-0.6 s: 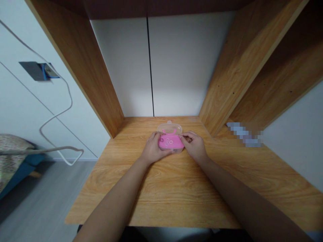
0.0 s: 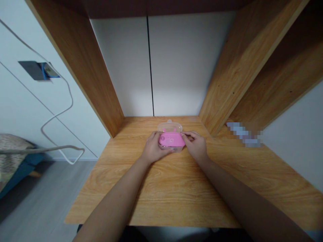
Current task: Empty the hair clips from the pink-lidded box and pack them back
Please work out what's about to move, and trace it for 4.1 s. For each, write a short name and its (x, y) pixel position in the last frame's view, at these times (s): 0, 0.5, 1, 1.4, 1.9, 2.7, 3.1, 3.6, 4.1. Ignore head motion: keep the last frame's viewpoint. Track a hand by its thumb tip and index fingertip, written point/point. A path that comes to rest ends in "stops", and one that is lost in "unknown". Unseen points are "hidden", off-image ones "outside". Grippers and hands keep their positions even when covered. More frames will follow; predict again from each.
clear plastic box with hinged lid: (171, 136) (163, 134) (161, 132) stops
pink oval tray: (172, 140) (180, 133) (177, 140) (173, 152) (169, 154) (167, 154) (169, 153) (170, 153) (173, 152)
small black hair tie: (163, 138) (172, 129) (168, 138) (165, 156) (161, 158) (159, 160) (163, 160) (165, 165) (165, 165)
small pale hair ties: (171, 140) (178, 133) (175, 140) (172, 147) (168, 158) (166, 158) (168, 157) stops
left hand: (173, 151)/(166, 136) (168, 144)/(159, 132) (167, 142)/(156, 130) stops
right hand: (182, 134)/(181, 134) (189, 129)/(187, 130) (185, 133)/(182, 133) (178, 140)/(174, 141) (173, 145)/(169, 142) (173, 146)/(168, 145) (175, 146)/(172, 146) (178, 152)/(175, 151) (179, 152)/(178, 150)

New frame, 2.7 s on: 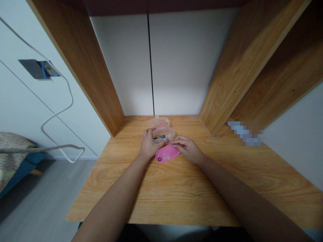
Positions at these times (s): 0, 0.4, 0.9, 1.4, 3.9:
pink oval tray: (168, 153) (169, 152) (171, 152) (173, 151) (196, 133)
small black hair tie: (159, 159) (163, 159) (165, 164) stops
right hand: (174, 145)/(168, 144) (175, 145)/(172, 145) (178, 151)/(176, 150) (179, 151)/(179, 149) (201, 134)/(210, 128)

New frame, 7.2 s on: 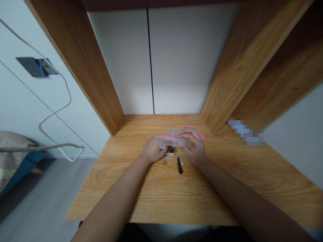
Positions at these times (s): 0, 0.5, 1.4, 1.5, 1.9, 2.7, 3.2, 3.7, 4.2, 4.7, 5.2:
clear plastic box with hinged lid: (173, 139) (175, 137) (184, 136) (184, 136) (180, 137) (172, 129) (166, 130) (166, 130) (166, 128) (167, 126) (166, 126)
left hand: (168, 145)/(168, 147) (170, 147)/(172, 147) (173, 148)/(175, 149) (172, 146)/(173, 147) (170, 145)/(168, 132) (168, 140)/(164, 129) (163, 137)/(157, 126) (163, 137)/(158, 125) (163, 138)/(161, 127) (163, 139)/(160, 125) (163, 138)/(164, 129)
right hand: (179, 142)/(178, 138) (184, 139)/(181, 135) (195, 135)/(189, 129) (196, 134)/(189, 129) (192, 133)/(185, 131) (184, 132)/(183, 126) (178, 137)/(177, 128) (180, 137)/(177, 129) (180, 137)/(176, 129) (180, 137)/(176, 130) (178, 138)/(174, 134)

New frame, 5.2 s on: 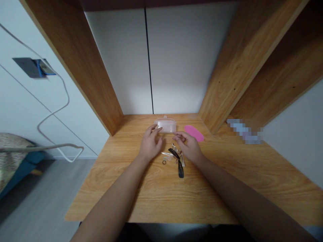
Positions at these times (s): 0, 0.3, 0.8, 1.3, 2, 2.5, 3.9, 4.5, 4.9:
slim black hair clip: (174, 153) (174, 153) (172, 151) (170, 146) (169, 138) (169, 141) stops
gold metal hair clip: (168, 154) (168, 153) (169, 151) (168, 146) hidden hidden (167, 141) stops
left hand: (162, 138)/(163, 129) (172, 150)/(174, 146) (171, 154)/(174, 151) (171, 148)/(172, 148) (167, 140)/(166, 141) (165, 138)/(165, 141) (166, 142)/(168, 140) (170, 144)/(171, 143) (169, 144)/(170, 143)
right hand: (177, 137)/(173, 133) (179, 137)/(175, 133) (179, 137)/(175, 133) (178, 137)/(175, 133) (175, 140)/(171, 135) (172, 142)/(169, 141) (177, 141)/(174, 136) (176, 138)/(175, 145) (174, 142)/(169, 148)

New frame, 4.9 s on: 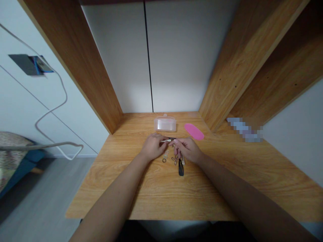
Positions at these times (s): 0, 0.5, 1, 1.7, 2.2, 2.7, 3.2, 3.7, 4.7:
gold metal hair clip: (183, 159) (182, 159) (182, 157) (178, 146) (178, 142) (177, 138) (177, 134) (175, 137) (175, 137)
left hand: (169, 142)/(170, 141) (168, 142)/(170, 141) (169, 144)/(170, 143) (168, 143)/(171, 141) (171, 145)/(172, 144) (170, 144)/(170, 144) (165, 137)/(166, 136) (167, 138)/(169, 138) (170, 142)/(173, 137)
right hand: (174, 141)/(169, 146) (175, 140)/(170, 147) (174, 142)/(170, 149) (176, 136)/(172, 138) (172, 144)/(168, 140) (171, 143)/(167, 140) (177, 135)/(172, 130) (172, 139)/(171, 135) (173, 137)/(173, 135)

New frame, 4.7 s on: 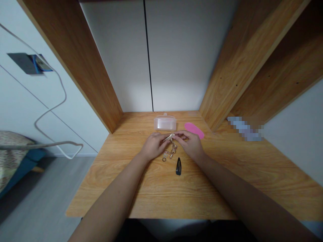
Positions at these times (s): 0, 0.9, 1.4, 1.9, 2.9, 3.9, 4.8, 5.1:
gold metal hair clip: (169, 138) (159, 125) (163, 131) (164, 133) (166, 133) (165, 132) (166, 135) (167, 136)
left hand: (170, 142)/(173, 136) (156, 130)/(158, 128) (160, 133)/(161, 132) (161, 135)/(161, 135) (162, 136)/(165, 133) (162, 134)/(163, 133) (162, 135)/(165, 127) (163, 136)/(166, 128)
right hand: (173, 136)/(173, 135) (174, 140)/(172, 127) (175, 141)/(170, 132) (174, 141)/(170, 138) (173, 141)/(171, 127) (174, 141)/(170, 131) (174, 136)/(176, 119) (173, 138)/(173, 123)

